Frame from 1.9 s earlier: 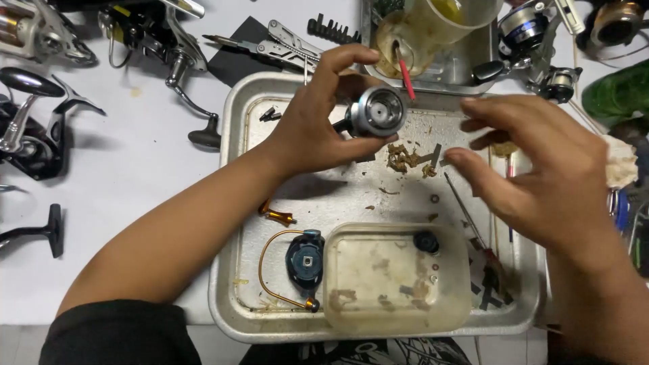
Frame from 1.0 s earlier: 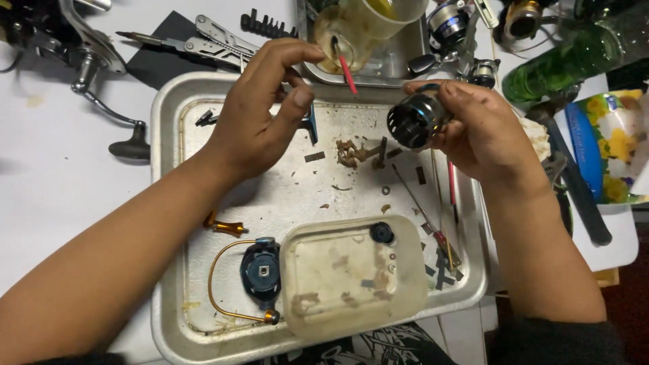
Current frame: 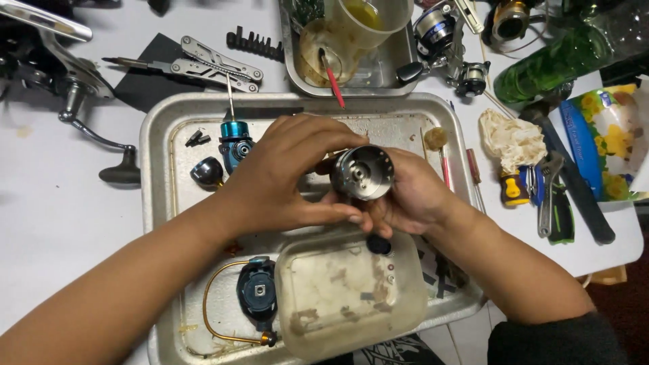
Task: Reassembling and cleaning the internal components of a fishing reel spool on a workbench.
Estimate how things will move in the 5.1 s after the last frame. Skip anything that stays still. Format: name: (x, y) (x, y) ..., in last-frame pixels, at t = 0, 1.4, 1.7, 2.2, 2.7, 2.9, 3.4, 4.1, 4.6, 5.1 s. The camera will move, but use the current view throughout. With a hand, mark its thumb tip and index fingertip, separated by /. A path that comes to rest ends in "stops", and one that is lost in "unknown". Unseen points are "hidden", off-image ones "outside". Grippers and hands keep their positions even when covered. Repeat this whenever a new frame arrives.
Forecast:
metal fishing reel spool: (362, 173) (340, 164) (327, 153) (312, 30) outside outside outside (288, 3) outside outside
small red-handled brush: (333, 81) (333, 81) (333, 81) (333, 81) (333, 81) (333, 81) (332, 86) (403, 39) outside (380, 6)
left hand: (358, 226)/(364, 143) (337, 195)/(339, 131) (324, 179)/(325, 130) (295, 21)/outside outside outside outside outside outside outside
right hand: (365, 154)/(337, 191) (509, 156)/(518, 135) (583, 180)/(595, 162) (526, 179)/(523, 163) (540, 163)/(536, 156) (503, 170)/(500, 159) (370, 105)/(341, 65) (423, 38)/(414, 29) outside (388, 7)/(389, 1)

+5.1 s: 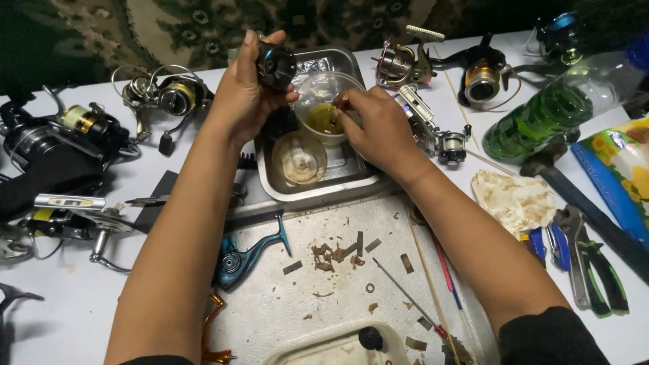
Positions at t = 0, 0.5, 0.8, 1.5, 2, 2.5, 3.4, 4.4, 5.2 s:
metal fishing reel spool: (274, 66) (276, 68) (281, 63) (292, 76) (307, 84) (312, 88) stops
small red-handled brush: (340, 106) (350, 101) (356, 102) (367, 110) (362, 108) (360, 109) (364, 102) (358, 108) (353, 108)
left hand: (252, 33)/(285, 37) (273, 54)/(279, 62) (286, 69)/(273, 41) (280, 67)/(283, 63) (301, 75)/(297, 76) (306, 79)/(302, 77) (309, 82)/(301, 66) (312, 91)/(300, 62) (313, 91)/(301, 67)
right hand: (338, 114)/(339, 108) (340, 108)/(343, 98) (348, 108)/(350, 100) (360, 114)/(366, 107) (354, 112)/(359, 104) (350, 113)/(354, 105) (359, 105)/(361, 96) (349, 112)/(352, 103) (347, 113)/(348, 103)

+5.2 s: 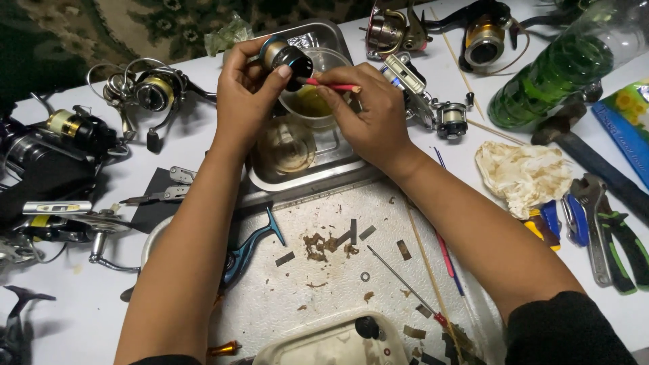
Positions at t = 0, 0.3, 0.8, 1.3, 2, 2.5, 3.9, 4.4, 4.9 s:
metal fishing reel spool: (286, 62) (284, 61) (286, 63) (276, 58) (273, 57) (268, 56) (282, 71) stops
left hand: (286, 69)/(271, 45) (273, 57)/(267, 49) (276, 58)/(268, 55) (273, 60)/(259, 42) (269, 59)/(255, 43) (259, 55)/(250, 44) (267, 65)/(266, 60) (271, 67)/(269, 61) (273, 70)/(268, 57)

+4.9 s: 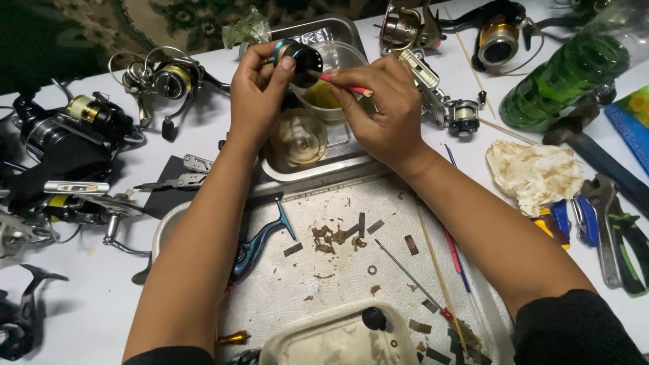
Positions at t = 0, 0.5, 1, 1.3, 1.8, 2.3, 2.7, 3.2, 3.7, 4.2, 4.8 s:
metal fishing reel spool: (298, 62) (297, 62) (299, 54) (310, 59) (307, 58) (309, 59) (296, 47) (274, 92) (276, 106) stops
small red-handled brush: (341, 83) (343, 82) (349, 76) (355, 80) (350, 82) (355, 81) (362, 84) (348, 78) (341, 88) (343, 82) (334, 118)
left hand: (289, 61)/(284, 49) (290, 61)/(282, 45) (303, 72)/(281, 36) (313, 82)/(291, 36) (313, 82)/(289, 38) (313, 83)/(290, 38) (299, 65)/(276, 24) (270, 100)/(255, 76) (269, 107)/(259, 92) (265, 105)/(257, 91) (264, 104)/(257, 87)
right hand: (329, 85)/(333, 80) (335, 85)/(335, 80) (340, 81)/(339, 72) (343, 81)/(343, 76) (339, 87)/(338, 81) (345, 82)/(346, 79) (360, 84)/(361, 81) (342, 81)/(342, 74) (333, 96)/(335, 90) (335, 85)/(335, 76) (324, 118)/(331, 117)

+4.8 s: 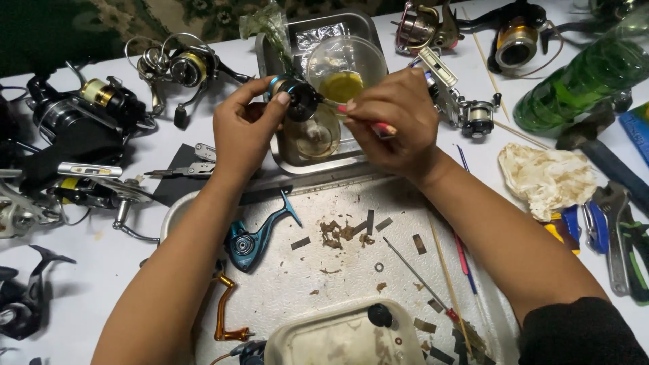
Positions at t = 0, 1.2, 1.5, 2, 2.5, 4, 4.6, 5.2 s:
small red-handled brush: (357, 115) (342, 123) (338, 122) (341, 116) (345, 114) (365, 69) (362, 77) (359, 87)
left hand: (284, 98)/(276, 80) (284, 103)/(271, 68) (287, 103)/(273, 68) (292, 107)/(272, 65) (295, 108)/(277, 66) (264, 86)/(266, 82) (301, 126)/(290, 85) (303, 122)/(291, 84)
right hand: (347, 114)/(355, 113) (328, 128)/(331, 124) (324, 128)/(325, 124) (324, 123)/(328, 115) (327, 120)/(331, 112) (359, 78)/(355, 67) (360, 84)/(353, 66) (343, 73)/(347, 58)

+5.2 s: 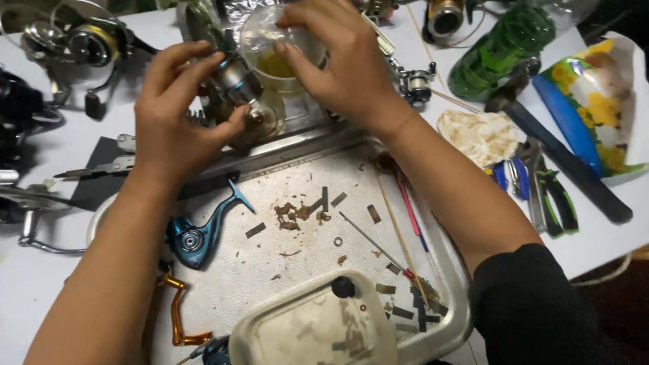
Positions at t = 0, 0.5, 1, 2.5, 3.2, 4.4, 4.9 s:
metal fishing reel spool: (236, 80) (222, 58) (205, 116) (225, 172) (210, 166) (223, 172) (225, 171)
crumpled stained tissue: (479, 136) (479, 136) (471, 120) hidden (431, 186) stops
clump of brown debris: (292, 214) (292, 214) (292, 214) (292, 214) (307, 189) (315, 185) hidden
left hand: (242, 100)/(221, 56) (208, 56)/(179, 57) (184, 106)/(173, 107) (208, 178)/(206, 149) (187, 170)/(197, 140) (202, 177)/(209, 142) (207, 176)/(212, 142)
right hand: (278, 41)/(280, 26) (487, 126)/(495, 106) (492, 122)/(501, 123) (375, 189)/(369, 176) (302, 175)/(308, 179) (309, 170)/(304, 161) (307, 170)/(310, 163)

